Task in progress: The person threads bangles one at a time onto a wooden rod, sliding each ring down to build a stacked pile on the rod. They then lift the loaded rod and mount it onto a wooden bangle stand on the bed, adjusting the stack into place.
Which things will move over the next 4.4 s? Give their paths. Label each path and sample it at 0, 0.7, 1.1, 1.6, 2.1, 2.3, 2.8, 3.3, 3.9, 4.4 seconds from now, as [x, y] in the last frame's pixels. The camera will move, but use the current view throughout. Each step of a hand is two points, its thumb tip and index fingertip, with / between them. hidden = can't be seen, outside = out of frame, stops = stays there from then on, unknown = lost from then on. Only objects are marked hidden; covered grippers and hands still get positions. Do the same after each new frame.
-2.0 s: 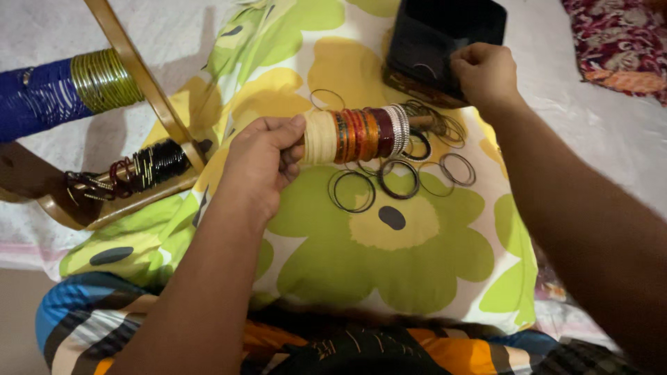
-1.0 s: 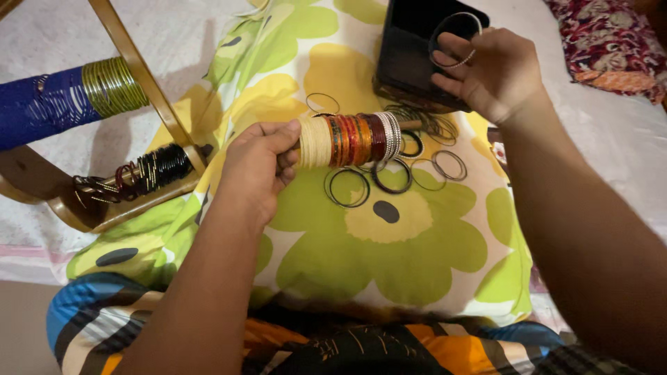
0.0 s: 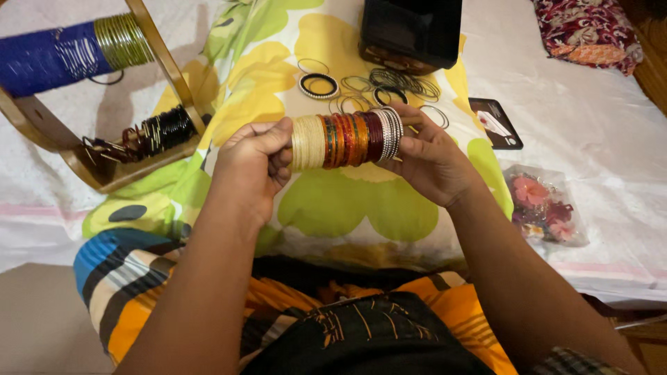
wooden rod stacked with bangles: [345, 140] [318, 144] [304, 147] [312, 145] [323, 138] [333, 138] [341, 136] [335, 139] [300, 146] [295, 145]
silver studded bangle: hidden hidden hidden hidden [403, 123] [395, 127] [390, 130] [388, 129] [352, 132] [346, 129]
black bangle with white stones: [318, 86] [318, 86] [318, 86] [318, 86] [318, 86] [318, 86] [318, 86] [318, 86] [319, 82] [375, 65]
left hand: [286, 123]/[281, 129] [255, 138]/[253, 146] [244, 143]/[242, 151] [250, 142]/[246, 150] [264, 130]/[263, 136] [277, 125]/[275, 132] [286, 118]/[281, 130] [275, 126]/[272, 137] [233, 140]/[231, 149] [229, 142]/[228, 150]
right hand: [405, 142]/[395, 104] [387, 132]/[380, 124] [360, 149]/[355, 134] [358, 153]/[359, 138] [425, 133]/[406, 132] [416, 133]/[405, 134] [402, 140]/[392, 128] [403, 131]/[392, 128] [332, 98]/[329, 82] [370, 85]/[375, 78]

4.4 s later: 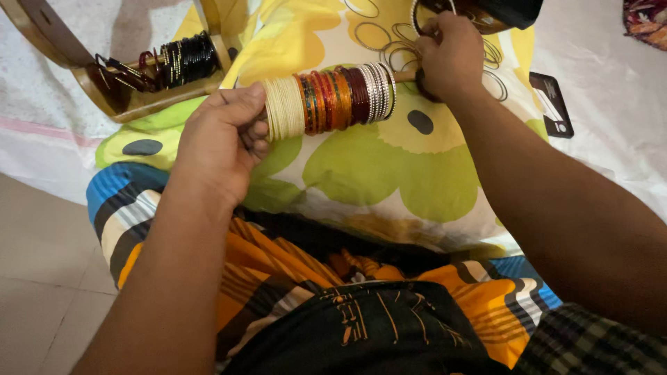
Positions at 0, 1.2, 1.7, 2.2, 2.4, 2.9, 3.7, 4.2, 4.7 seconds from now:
wooden rod stacked with bangles: [329, 100] [337, 90] [354, 96] [354, 99] [357, 101] [357, 102] [364, 78] stops
silver studded bangle: [387, 91] [400, 79] hidden hidden hidden hidden hidden hidden hidden
black bangle with white stones: [432, 16] [421, 30] stops
dark brown bangle: [432, 79] [432, 79] [432, 79] [432, 79] [434, 79] [465, 77] [452, 80] stops
left hand: [256, 86]/[253, 96] [259, 74]/[265, 86] [282, 71]/[283, 82] [287, 73]/[286, 83] [289, 74]/[290, 87] [290, 77]/[291, 87] [298, 50]/[298, 62] [304, 51]/[303, 64] [302, 47]/[301, 60]
right hand: [420, 41]/[428, 33] [448, 66]/[445, 65] [429, 95]/[408, 73] [459, 92]/[452, 74] [441, 93]/[445, 73] [494, 72]/[482, 79] [460, 56]/[460, 49] [432, 71]/[435, 63] [482, 43]/[469, 46]

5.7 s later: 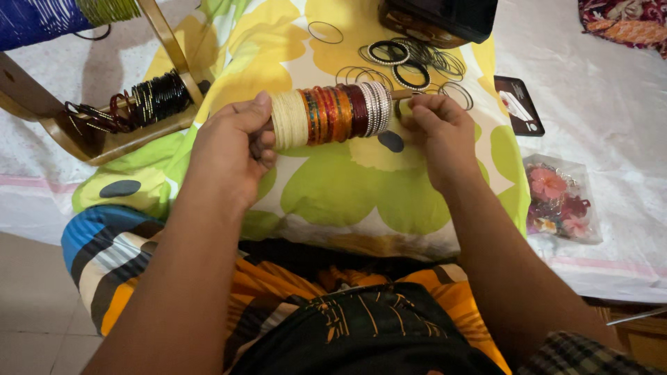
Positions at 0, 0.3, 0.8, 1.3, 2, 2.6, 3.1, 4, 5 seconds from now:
wooden rod stacked with bangles: [330, 114] [325, 116] [314, 112] [320, 111] [329, 110] [329, 99] [328, 94] [328, 89] [349, 110]
black bangle with white stones: [389, 52] [389, 52] [389, 52] [389, 52] [389, 52] [389, 72] [392, 86] stops
dark brown bangle: hidden hidden hidden hidden hidden hidden hidden [475, 2] [409, 107]
left hand: [264, 95]/[262, 108] [257, 101]/[256, 113] [243, 98]/[246, 109] [252, 96]/[254, 108] [262, 90]/[264, 103] [265, 82]/[267, 94] [267, 78]/[267, 90] [265, 72]/[265, 84] [281, 85]/[278, 98]
right hand: [415, 106]/[408, 100] [387, 117]/[388, 96] [408, 73]/[406, 76] [408, 82]/[411, 72] [454, 75]/[458, 78] [411, 87]/[404, 81] [473, 48]/[478, 19] outside/[495, 4] [417, 107]/[413, 85]

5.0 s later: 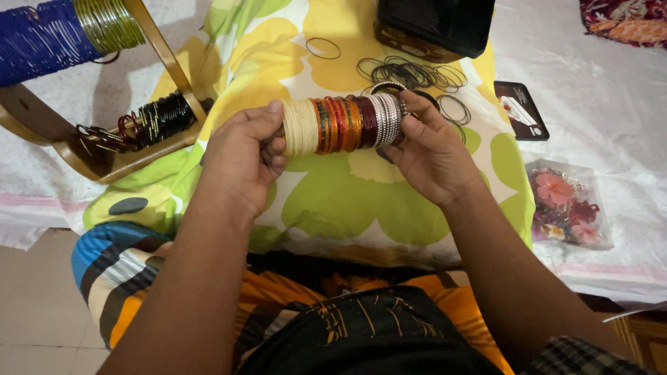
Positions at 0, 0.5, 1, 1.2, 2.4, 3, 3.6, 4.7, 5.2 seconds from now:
wooden rod stacked with bangles: [343, 124] [335, 123] [336, 116] [338, 112] [410, 116] [446, 93] [442, 118] [348, 119] [184, 119]
dark brown bangle: [417, 131] [419, 135] [412, 138] [390, 144] [393, 150] [393, 146] [359, 92] [274, 118] [74, 141]
dark brown bangle: [402, 119] [391, 116] [395, 104] [399, 101] [470, 118] [510, 113] [499, 138] [412, 121] [251, 102]
left hand: [276, 103]/[274, 115] [270, 107]/[269, 119] [268, 100]/[268, 112] [269, 95]/[268, 108] [357, 74]/[345, 91] [383, 146]/[356, 140] [359, 96]/[342, 104] [276, 90]/[269, 81] [79, 108]/[77, 101]
right hand: [410, 119]/[405, 97] [410, 151]/[419, 144] [396, 148]/[401, 147] [385, 152]/[387, 147] [490, 115]/[477, 112] [531, 109]/[514, 104] [518, 134]/[508, 130] [428, 105]/[414, 98] [268, 87]/[267, 91]

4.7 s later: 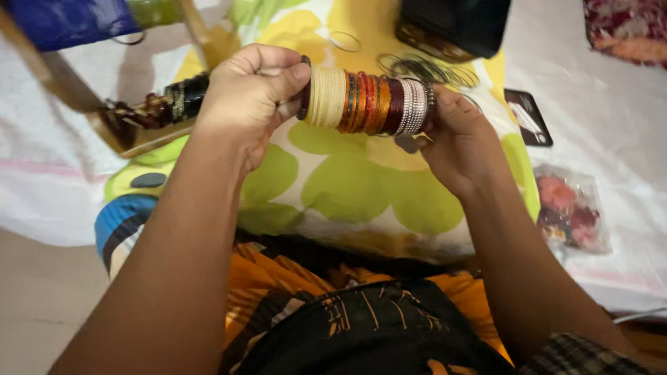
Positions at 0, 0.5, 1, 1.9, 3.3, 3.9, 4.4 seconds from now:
wooden rod stacked with bangles: [367, 103] [209, 91] [133, 101] [152, 94] [136, 84] [141, 87] [141, 80]
dark brown bangle: [303, 89] [108, 97] [50, 131] [99, 127] [75, 110] [82, 117] [84, 109]
dark brown bangle: [429, 107] [275, 79] [181, 67] [179, 55] [169, 48] [174, 54] [175, 45]
left hand: [301, 67]/[295, 59] [108, 71]/[107, 65] [55, 123]/[43, 114] [103, 126]/[91, 120] [73, 104]/[68, 104] [83, 112]/[84, 120] [81, 99]/[82, 111]
right hand: [444, 94]/[431, 88] [292, 66]/[290, 71] [205, 89]/[208, 99] [205, 61]/[205, 60] [174, 81]/[179, 86] [201, 31]/[214, 28] [177, 71]/[180, 70]

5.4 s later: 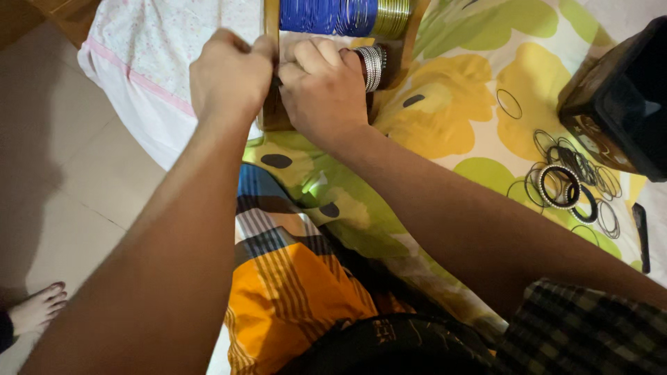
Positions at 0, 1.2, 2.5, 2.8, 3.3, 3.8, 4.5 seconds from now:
dark brown bangle: [382, 63] [382, 54] [383, 60] [384, 64] [383, 67] [382, 70] [384, 76]
left hand: [267, 43]/[246, 51] [286, 58]/[261, 24] [287, 65]/[260, 37] [279, 69]/[272, 35] [277, 52]/[275, 44] [278, 77]/[274, 60] [269, 77]/[276, 77]
right hand: [286, 86]/[285, 74] [289, 36]/[290, 22] [290, 58]/[288, 41] [290, 58]/[291, 48] [322, 60]/[328, 48] [293, 85]/[282, 100] [291, 71]/[289, 82]

